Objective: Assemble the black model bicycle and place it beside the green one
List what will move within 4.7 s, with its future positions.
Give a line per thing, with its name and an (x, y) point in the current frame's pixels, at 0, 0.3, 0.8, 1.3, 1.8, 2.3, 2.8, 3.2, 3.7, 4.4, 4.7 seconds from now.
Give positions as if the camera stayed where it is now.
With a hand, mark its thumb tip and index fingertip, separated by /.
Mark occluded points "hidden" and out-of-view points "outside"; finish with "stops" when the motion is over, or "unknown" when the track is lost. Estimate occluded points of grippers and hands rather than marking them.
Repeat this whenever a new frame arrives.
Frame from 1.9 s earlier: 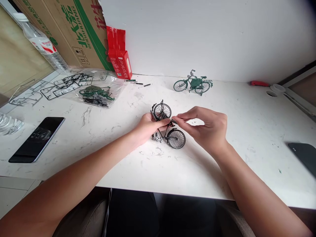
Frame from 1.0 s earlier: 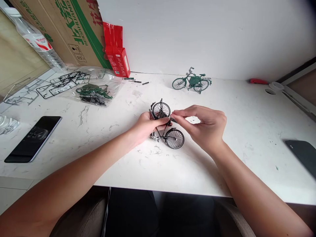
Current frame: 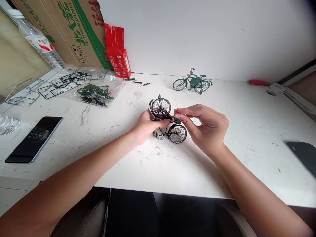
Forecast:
black model bicycle: (167, 121) (167, 120) (166, 118) (165, 120) (163, 118) (163, 118) (164, 118) (165, 119) (167, 125) (164, 136) (165, 136)
small black-handled screwdriver: hidden hidden (181, 114) (173, 115) (170, 116) (172, 116) (173, 116) (186, 110) hidden hidden hidden
left hand: (173, 121)/(168, 114) (174, 121)/(169, 113) (173, 123)/(169, 114) (176, 122)/(168, 114) (173, 120)/(166, 114) (174, 120)/(165, 113) (175, 121)/(165, 114) (169, 118)/(164, 107) (168, 116)/(167, 113) (171, 123)/(172, 120) (167, 125)/(170, 122)
right hand: (177, 115)/(177, 114) (179, 114)/(179, 112) (178, 115)/(178, 114) (177, 115)/(181, 113) (174, 118)/(178, 116) (176, 115)/(182, 116) (177, 115)/(184, 116) (198, 103)/(196, 95) (179, 114)/(170, 112) (180, 122)/(173, 125) (179, 123)/(174, 123)

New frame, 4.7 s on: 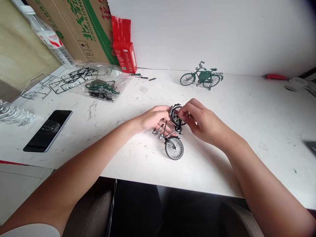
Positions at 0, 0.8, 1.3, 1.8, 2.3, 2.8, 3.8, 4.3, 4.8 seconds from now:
black model bicycle: (172, 132) (176, 132) (178, 133) (171, 113) (169, 111) (167, 111) (170, 116) (176, 112) (174, 113)
left hand: (174, 120)/(178, 117) (181, 118)/(180, 118) (182, 109)/(180, 117) (166, 90)/(167, 98) (168, 90)/(168, 98) (169, 91)/(168, 98) (174, 97)/(171, 101) (180, 121)/(174, 109) (176, 117)/(176, 113)
right hand: (186, 118)/(182, 119) (181, 114)/(183, 116) (181, 115)/(185, 117) (179, 110)/(184, 105) (171, 118)/(182, 109) (175, 113)/(176, 104) (173, 121)/(179, 117) (179, 111)/(184, 111) (177, 112)/(182, 113)

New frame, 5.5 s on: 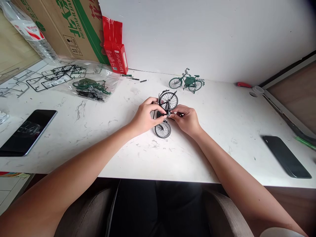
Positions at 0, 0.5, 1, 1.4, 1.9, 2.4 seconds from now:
left hand: (165, 116)/(166, 113) (164, 117)/(160, 107) (164, 115)/(159, 98) (143, 100)/(139, 86) (49, 126)/(19, 122) (50, 125)/(15, 126)

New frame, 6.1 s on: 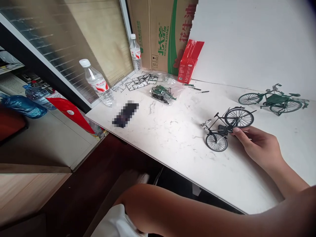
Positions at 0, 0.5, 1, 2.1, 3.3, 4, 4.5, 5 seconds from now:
black model bicycle: (226, 127) (225, 128) (230, 131) (239, 127) (233, 131) (231, 127) (220, 102) (229, 109)
right hand: (230, 129)/(233, 133) (229, 130)/(232, 133) (234, 128)/(237, 133) (256, 125)/(248, 134) (249, 125)/(241, 130) (249, 124)/(244, 124) (250, 123)/(241, 124) (247, 128)/(233, 133)

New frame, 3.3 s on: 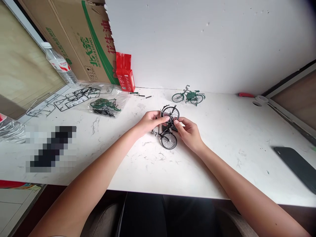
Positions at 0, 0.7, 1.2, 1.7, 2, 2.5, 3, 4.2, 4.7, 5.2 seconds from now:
black model bicycle: (168, 128) (165, 126) (151, 106) (157, 111) (157, 113) (166, 103) (159, 104) (162, 109) (162, 106) (155, 109)
left hand: (171, 117)/(169, 118) (167, 111)/(167, 116) (145, 88)/(146, 95) (154, 94)/(154, 100) (154, 96)/(154, 101) (169, 118)/(169, 98) (164, 107)/(154, 102) (157, 106)/(156, 96) (157, 102)/(153, 93) (150, 108)/(148, 93)
right hand: (174, 121)/(174, 125) (173, 120)/(174, 120) (174, 119)/(173, 120) (170, 125)/(168, 130) (169, 125)/(169, 130) (179, 116)/(179, 122) (173, 119)/(172, 124) (177, 121)/(177, 114) (176, 122)/(176, 112) (173, 130)/(174, 121)

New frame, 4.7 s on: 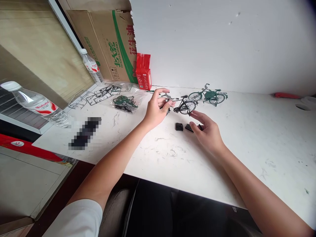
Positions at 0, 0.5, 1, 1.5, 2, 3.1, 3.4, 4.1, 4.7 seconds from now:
black model bicycle: (178, 105) (170, 107) stops
black square pannier piece: (179, 126) (179, 126) (179, 126) (179, 127) (187, 118) (189, 118) (190, 118) (186, 116) (186, 113)
black pannier piece with bracket: (190, 128) (190, 127) (191, 123) (193, 117) (192, 118) (193, 117) (192, 117) (190, 117) (189, 115)
left hand: (173, 100)/(169, 92) (165, 106)/(164, 92) (166, 99)/(160, 82) (180, 130)/(183, 128) (191, 117)/(192, 116) (191, 115)/(193, 118) (191, 115)/(193, 117) (192, 117)/(188, 112) (193, 117)/(188, 108)
right hand: (191, 122)/(191, 111) (187, 129)/(189, 121) (189, 123)/(192, 120) (192, 118)/(195, 114) (192, 120)/(191, 113) (192, 121)/(194, 115) (192, 121)/(194, 114) (187, 123)/(190, 118) (189, 122)/(190, 117)

